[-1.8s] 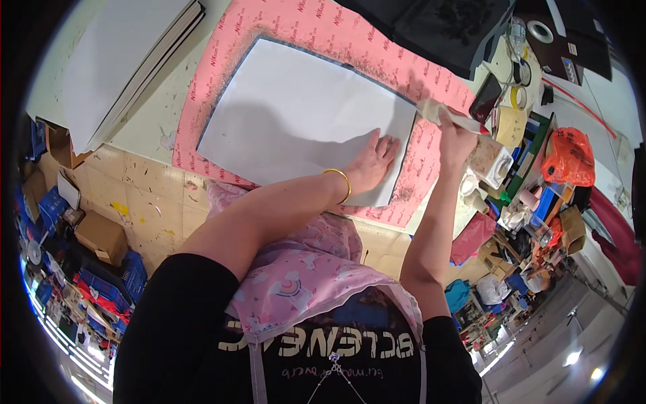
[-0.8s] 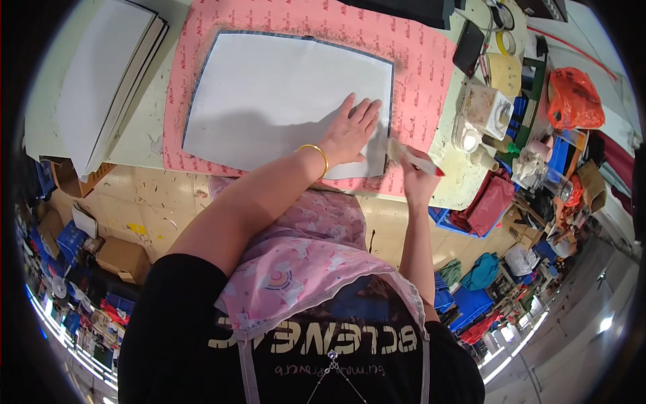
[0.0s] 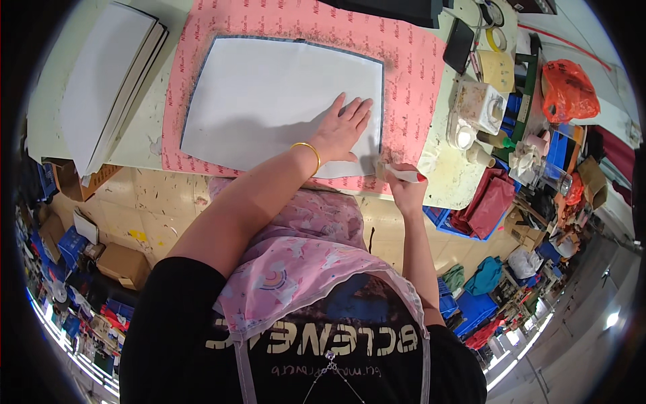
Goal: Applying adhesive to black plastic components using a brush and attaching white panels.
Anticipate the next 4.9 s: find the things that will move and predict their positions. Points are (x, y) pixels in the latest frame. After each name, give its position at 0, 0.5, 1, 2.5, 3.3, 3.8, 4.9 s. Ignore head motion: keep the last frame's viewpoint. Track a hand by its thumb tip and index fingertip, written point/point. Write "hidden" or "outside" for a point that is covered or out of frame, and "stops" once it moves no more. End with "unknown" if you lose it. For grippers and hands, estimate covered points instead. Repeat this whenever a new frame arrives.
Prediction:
white glue brush with red tip: (400, 173) (413, 62) (393, 153) (368, 113) (422, 79) (414, 2) (357, 178)
black panel with white backing: (285, 104) (285, 104) (282, 101) hidden (67, 73) stops
black panel with floral pattern: (384, 9) (384, 9) (384, 9) (384, 9) (384, 9) outside (343, 87)
left hand: (355, 156)/(366, 113) (349, 152)/(361, 111) (284, 156)/(277, 121) unknown
right hand: (391, 170)/(395, 165) (408, 67)/(408, 69) (376, 158)/(388, 155) (367, 64)/(368, 69) (411, 64)/(411, 69) (414, 3)/(414, 3) (352, 183)/(359, 181)

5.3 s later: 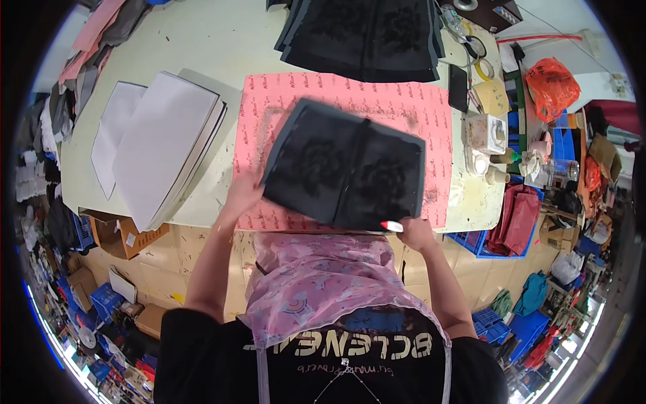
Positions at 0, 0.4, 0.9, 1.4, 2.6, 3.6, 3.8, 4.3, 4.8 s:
white glue brush with red tip: (397, 227) (426, 173) (426, 176) (426, 155) (494, 176) (476, 177) (385, 161) (274, 121) (399, 107)
left hand: (264, 176)/(262, 173) (273, 156)/(269, 153) (265, 164)/(263, 162) (252, 154)/(249, 153) (261, 205)/(252, 189) (309, 207)/(302, 183) (309, 216)/(301, 187) (322, 213)/(312, 190) (306, 141)/(298, 129)
right hand: (400, 227)/(406, 225) (419, 181)/(425, 183) (417, 181)/(422, 183) (419, 166)/(425, 169) (488, 176)/(492, 171) (462, 175)/(465, 169) (382, 169)/(383, 160) (272, 136)/(271, 131) (392, 112)/(395, 108)

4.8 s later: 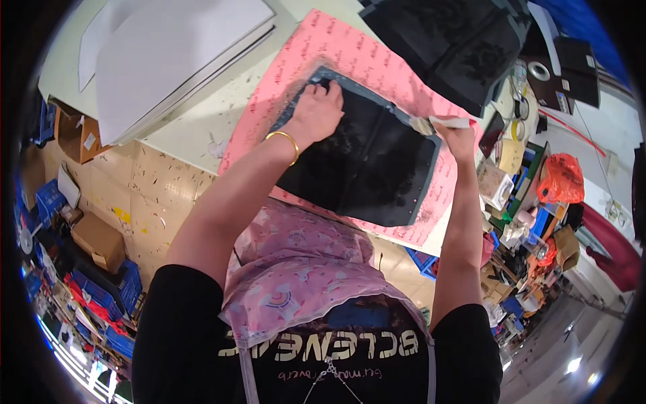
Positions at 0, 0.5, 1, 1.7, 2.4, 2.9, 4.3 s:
white glue brush with red tip: (442, 124) (439, 193) (325, 197) (351, 219) (343, 186) (360, 120) (395, 203)
left hand: (339, 109)/(335, 92) (408, 164)/(417, 157) (279, 146)/(304, 136) (331, 184)/(348, 177) (279, 184)/(287, 173) (278, 188)/(288, 176) (308, 188)/(317, 177)
right hand: (435, 125)/(438, 122) (435, 190)/(437, 189) (324, 203)/(321, 191) (357, 224)/(354, 217) (355, 187)/(354, 179) (350, 128)/(351, 122) (406, 205)/(409, 201)

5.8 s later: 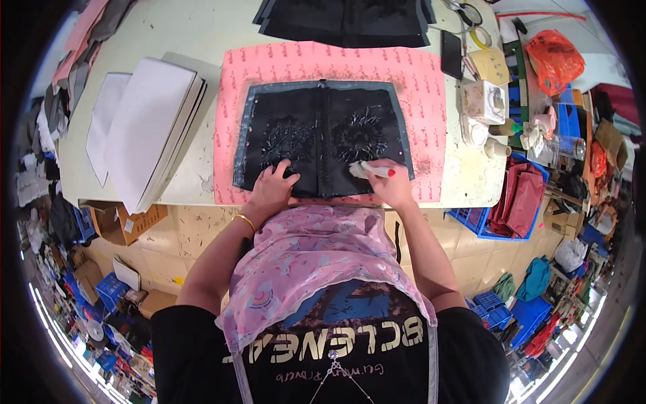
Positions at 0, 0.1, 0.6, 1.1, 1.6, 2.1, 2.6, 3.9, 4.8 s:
white glue brush with red tip: (371, 171) (405, 161) (488, 144) (500, 159) (431, 113) (109, 194) (90, 141) (128, 194) (192, 54)
left hand: (289, 190)/(295, 176) (287, 191)/(294, 178) (257, 191)/(255, 174) (240, 208)/(239, 196) (187, 195)/(184, 199) (155, 183)/(146, 183) (134, 162)/(133, 163) (137, 196)/(135, 182) (166, 159)/(159, 149)
right hand: (374, 169)/(378, 164) (404, 163)/(408, 159) (481, 147)/(484, 141) (495, 153)/(496, 152) (420, 114)/(420, 104) (113, 200)/(112, 198) (94, 146)/(96, 139) (133, 197)/(133, 194) (191, 65)/(190, 60)

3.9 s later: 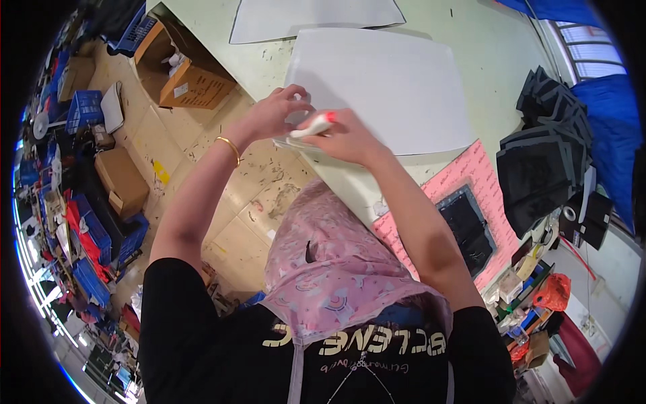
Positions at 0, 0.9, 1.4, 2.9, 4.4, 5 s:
white glue brush with red tip: (311, 127) (502, 157) (438, 200) (480, 268) stops
white panel sheet: (376, 91) (379, 92) (450, 74) (446, 242) stops
left hand: (292, 123)/(309, 110) (375, 148)/(381, 133) (400, 105)/(421, 94) (442, 193)/(446, 188) (454, 242)/(466, 233) (450, 231)/(460, 221)
right hand: (319, 142)/(315, 134) (494, 160)/(493, 151) (438, 185)/(430, 182) (474, 265)/(479, 261) stops

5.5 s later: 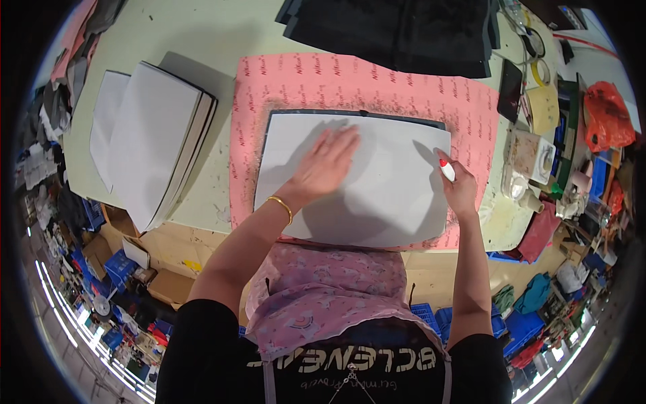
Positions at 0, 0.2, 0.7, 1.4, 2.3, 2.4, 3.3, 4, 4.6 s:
white glue brush with red tip: (449, 173) (450, 168) (445, 163) (440, 155) (418, 155) (416, 153) (389, 150) (452, 238) (444, 230)
left hand: (345, 160)/(350, 134) (356, 164)/(364, 139) (364, 159)/(369, 134) (395, 174)/(404, 148) (356, 158)/(355, 131) (344, 158)/(341, 131) (358, 154)/(362, 129) (401, 239)/(408, 226) (417, 203)/(433, 186)
right hand: (442, 172)/(442, 157) (440, 171)/(442, 153) (439, 168)/(441, 148) (437, 165)/(439, 147) (433, 161)/(415, 136) (431, 161)/(412, 136) (408, 156)/(396, 131) (440, 229)/(437, 233) (431, 222)/(440, 222)

